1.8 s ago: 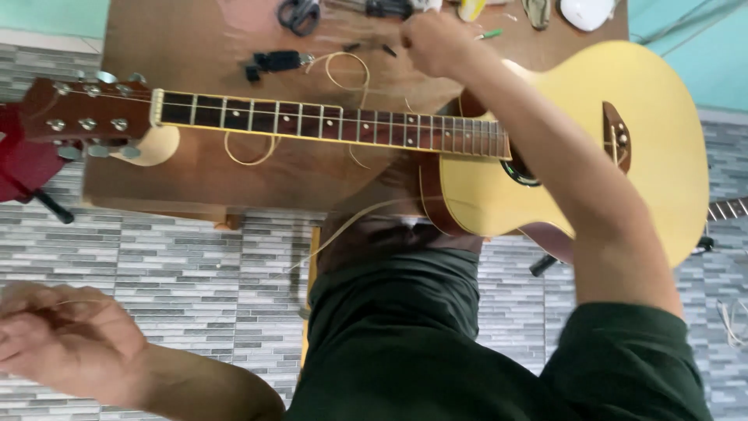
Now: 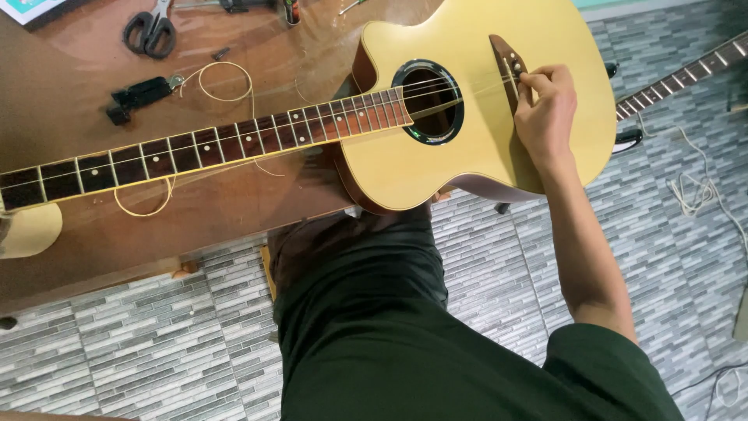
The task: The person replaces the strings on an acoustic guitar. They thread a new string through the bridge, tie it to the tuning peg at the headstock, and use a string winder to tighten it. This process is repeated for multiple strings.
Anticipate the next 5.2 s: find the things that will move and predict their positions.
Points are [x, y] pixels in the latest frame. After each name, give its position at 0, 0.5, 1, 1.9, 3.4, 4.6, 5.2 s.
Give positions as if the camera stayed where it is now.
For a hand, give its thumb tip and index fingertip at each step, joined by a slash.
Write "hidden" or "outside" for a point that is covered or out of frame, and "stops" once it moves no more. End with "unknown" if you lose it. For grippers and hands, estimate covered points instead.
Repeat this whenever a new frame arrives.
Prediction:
bronze guitar string: [240, 143] [226, 139] [221, 148] [87, 224] [102, 164] [149, 163] [111, 157]
small black bridge pin: [519, 77] [522, 77] [510, 67] [316, 214] hidden hidden hidden
right hand: [525, 84]/[521, 78] [535, 88]/[523, 74] [519, 73]/[514, 63] [25, 342]/[54, 346] outside outside outside

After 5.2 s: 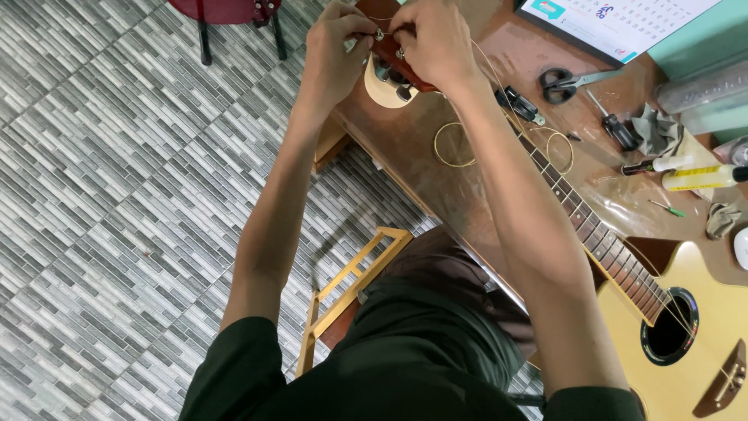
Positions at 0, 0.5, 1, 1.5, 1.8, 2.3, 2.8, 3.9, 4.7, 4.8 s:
bronze guitar string: [549, 161] [556, 176] [552, 175] [549, 173] [551, 171] [546, 160] [546, 162] [603, 232] [561, 186] [562, 186]
left hand: [370, 37]/[377, 27] [370, 38]/[377, 27] [372, 38]/[378, 27] [369, 36]/[378, 28] [377, 31]/[379, 28] [372, 32]/[380, 22] [369, 33]/[377, 25] [357, 15]/[356, 5] [374, 29]/[373, 33] [371, 29]/[369, 36]
right hand: [406, 30]/[391, 32] [405, 32]/[393, 35] [405, 31]/[393, 36] [403, 31]/[393, 37] [405, 31]/[393, 36] [403, 27]/[393, 28] [399, 27]/[390, 30] [487, 88]/[482, 82] [484, 86]/[474, 79] [484, 85]/[476, 78]

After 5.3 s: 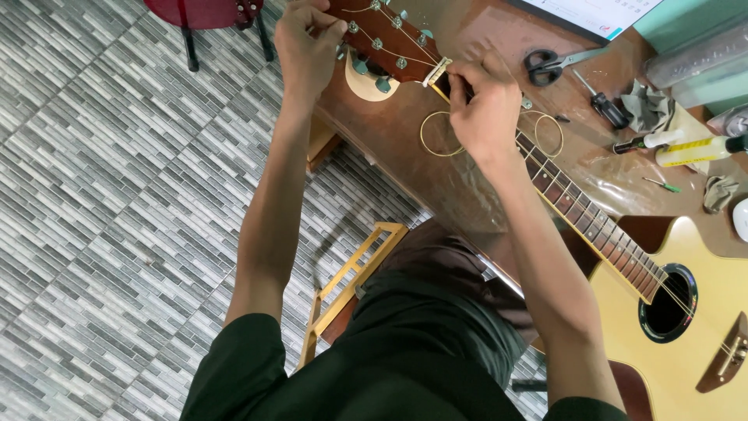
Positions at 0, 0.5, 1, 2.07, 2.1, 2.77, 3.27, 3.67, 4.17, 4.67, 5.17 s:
bronze guitar string: [543, 172] [541, 165] [537, 164] [571, 183] [576, 188] [572, 189] [568, 196] [548, 163] [542, 165] [558, 166] [566, 179]
right hand: [458, 74]/[450, 69] [414, 58]/[408, 61] [420, 55]/[411, 56] [506, 138]/[503, 117] [516, 148]/[514, 124] [639, 289]/[666, 278] [496, 172]/[512, 139] [458, 111]/[450, 68] [457, 107]/[445, 65] [478, 115]/[452, 68] [469, 116]/[459, 76]

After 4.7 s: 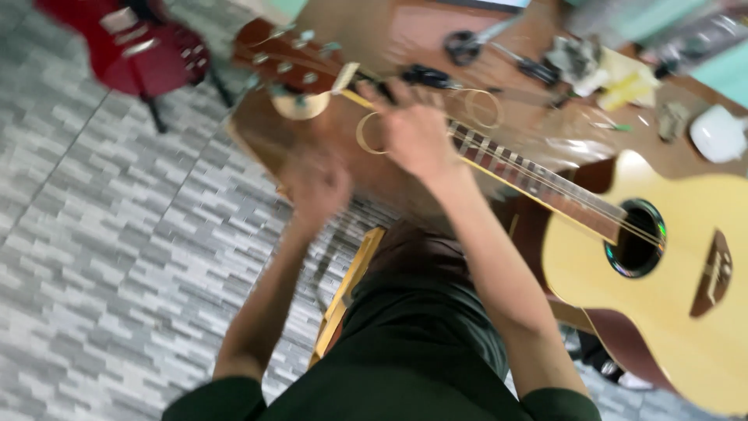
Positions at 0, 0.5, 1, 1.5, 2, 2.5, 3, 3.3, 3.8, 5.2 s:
bronze guitar string: [485, 147] [504, 156] [504, 159] [500, 158] [481, 157] stops
black string winder: [428, 77] [428, 77] [440, 73] [365, 103] [269, 141] [224, 120] [230, 115] [224, 104] [219, 90] [245, 105]
left hand: [335, 156]/[343, 150] [390, 117]/[400, 69] [427, 68]/[435, 71] [361, 128]/[368, 118] [269, 147]/[262, 147] [229, 135]/[225, 118] [237, 126]/[231, 125] [231, 104]/[229, 115] [229, 99]/[230, 113] [245, 120]/[245, 128]
right hand: [400, 119]/[360, 84] [396, 122]/[372, 88] [398, 121]/[373, 87] [383, 120]/[366, 92] [380, 129]/[361, 94] [380, 131]/[359, 93] [379, 126]/[358, 90] [379, 126]/[358, 90] [378, 127]/[358, 90] [389, 121]/[358, 89]

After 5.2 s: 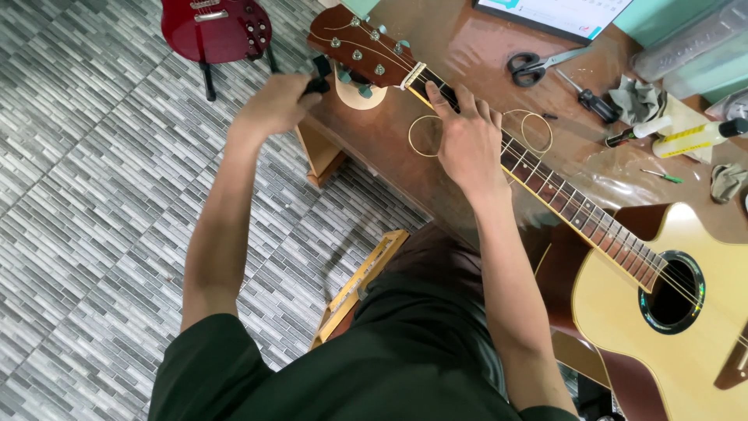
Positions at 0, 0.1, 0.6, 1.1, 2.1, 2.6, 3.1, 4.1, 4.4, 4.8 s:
black string winder: [317, 81] [305, 65] [300, 55] [297, 57] [315, 81] [310, 74] [317, 83] [301, 74] [302, 75] [298, 63]
left hand: [315, 94]/[312, 103] [307, 78]/[303, 88] [300, 68]/[296, 79] [297, 73]/[297, 79] [316, 96]/[314, 85] [311, 92]/[307, 98] [325, 98]/[313, 90] [308, 82]/[300, 96] [306, 77]/[305, 97] [299, 63]/[301, 87]

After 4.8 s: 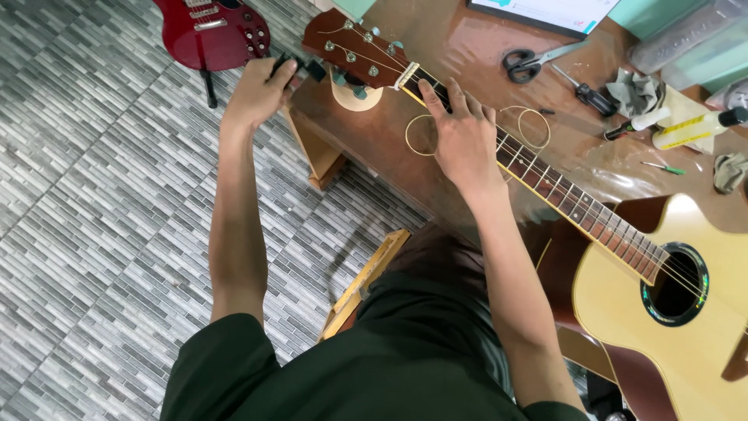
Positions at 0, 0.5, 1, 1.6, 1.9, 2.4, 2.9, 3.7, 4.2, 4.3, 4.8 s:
black string winder: [292, 66] [312, 83] [305, 75] [303, 79] [311, 80] [315, 75] [285, 90] [476, 209] [464, 172] [467, 170] [470, 178]
coiled bronze guitar string: [534, 127] [534, 127] [534, 127] [534, 127] [534, 127] [534, 127] [534, 127] [534, 127] [530, 129] [527, 144] [515, 238]
left hand: [292, 65]/[295, 89] [317, 95]/[317, 102] [300, 75]/[306, 90] [305, 90]/[304, 102] [312, 92]/[310, 105] [338, 92]/[321, 90] [298, 100]/[298, 108] [475, 232]/[481, 217] [478, 188]/[464, 167] [478, 184]/[465, 165] [449, 160]/[446, 150]
right hand: [451, 128]/[424, 81] [453, 127]/[425, 80] [454, 128]/[425, 80] [449, 129]/[425, 80] [452, 130]/[424, 80] [378, 107]/[395, 87] [450, 175]/[496, 124] [477, 208]/[494, 187] [510, 155]/[522, 143] [516, 157]/[525, 152] [523, 242]/[529, 225]

